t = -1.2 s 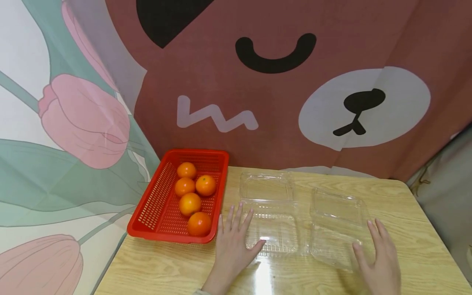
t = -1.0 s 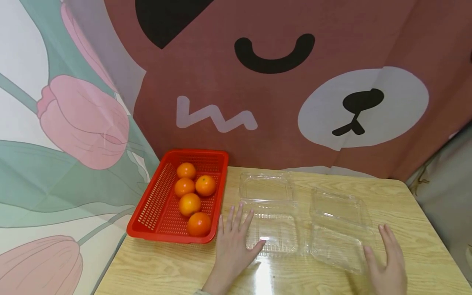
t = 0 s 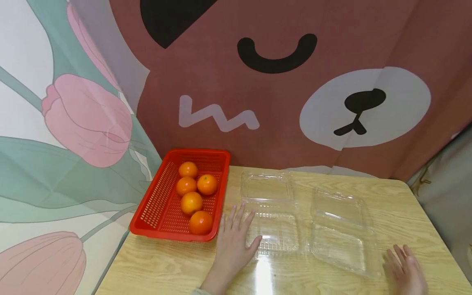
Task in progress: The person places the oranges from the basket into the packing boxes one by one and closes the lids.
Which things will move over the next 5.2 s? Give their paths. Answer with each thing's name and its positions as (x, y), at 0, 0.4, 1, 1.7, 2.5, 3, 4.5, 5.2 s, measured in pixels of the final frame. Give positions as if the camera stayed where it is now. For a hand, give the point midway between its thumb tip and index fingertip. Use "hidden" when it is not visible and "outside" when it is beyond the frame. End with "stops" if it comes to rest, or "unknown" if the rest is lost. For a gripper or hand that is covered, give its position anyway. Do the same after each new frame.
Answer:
dark orange fruit: (201, 223) (201, 223) (201, 223) (201, 223) (201, 223) (201, 223) (201, 220) (196, 209)
left hand: (260, 225) (258, 225) (249, 228) (230, 221) (210, 215) (208, 217) (207, 220) (203, 207)

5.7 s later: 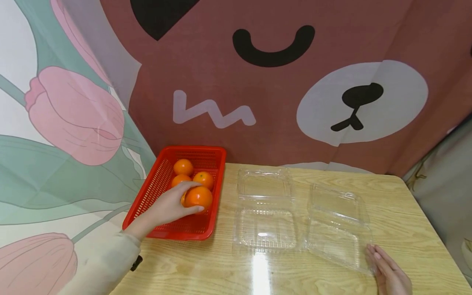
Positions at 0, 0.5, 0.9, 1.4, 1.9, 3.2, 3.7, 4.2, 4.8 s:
dark orange fruit: (198, 199) (220, 195) (241, 198) (269, 210) (292, 219) (351, 247) (361, 250) (358, 251) (356, 254)
left hand: (204, 197) (227, 194) (248, 198) (278, 210) (301, 221) (360, 249) (370, 251) (367, 253) (364, 254)

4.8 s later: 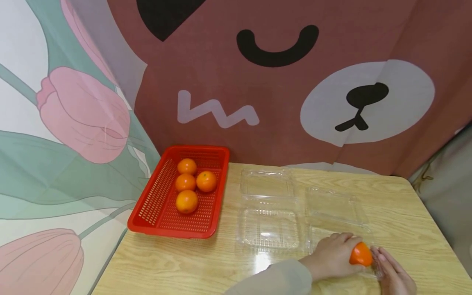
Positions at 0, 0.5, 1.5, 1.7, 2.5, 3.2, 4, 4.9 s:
left hand: (368, 255) (371, 251) (337, 231) (324, 228) (276, 217) (235, 192) (205, 187) (198, 191)

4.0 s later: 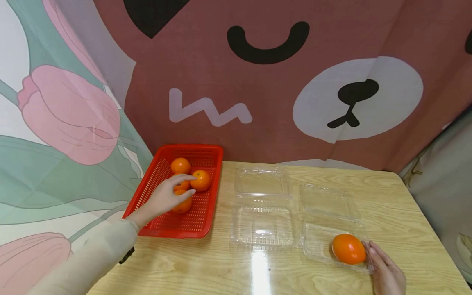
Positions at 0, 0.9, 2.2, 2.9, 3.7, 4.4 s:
yellowish orange fruit: (182, 203) (182, 203) (181, 203) (183, 202) (192, 193) (209, 190)
left hand: (198, 187) (192, 190) (191, 203) (192, 199) (198, 189) (215, 186)

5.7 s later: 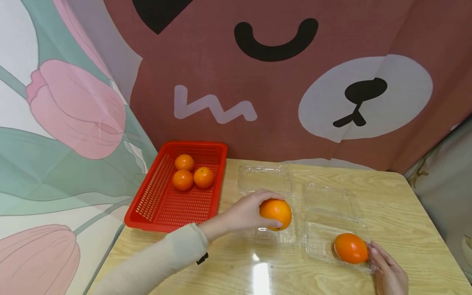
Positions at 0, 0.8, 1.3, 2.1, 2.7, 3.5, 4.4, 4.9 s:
yellowish orange fruit: (276, 215) (314, 230) (328, 237) (330, 240) (327, 240) (328, 239) (323, 238) (323, 238)
left hand: (286, 212) (324, 228) (339, 236) (340, 241) (338, 243) (339, 241) (325, 192) (318, 193)

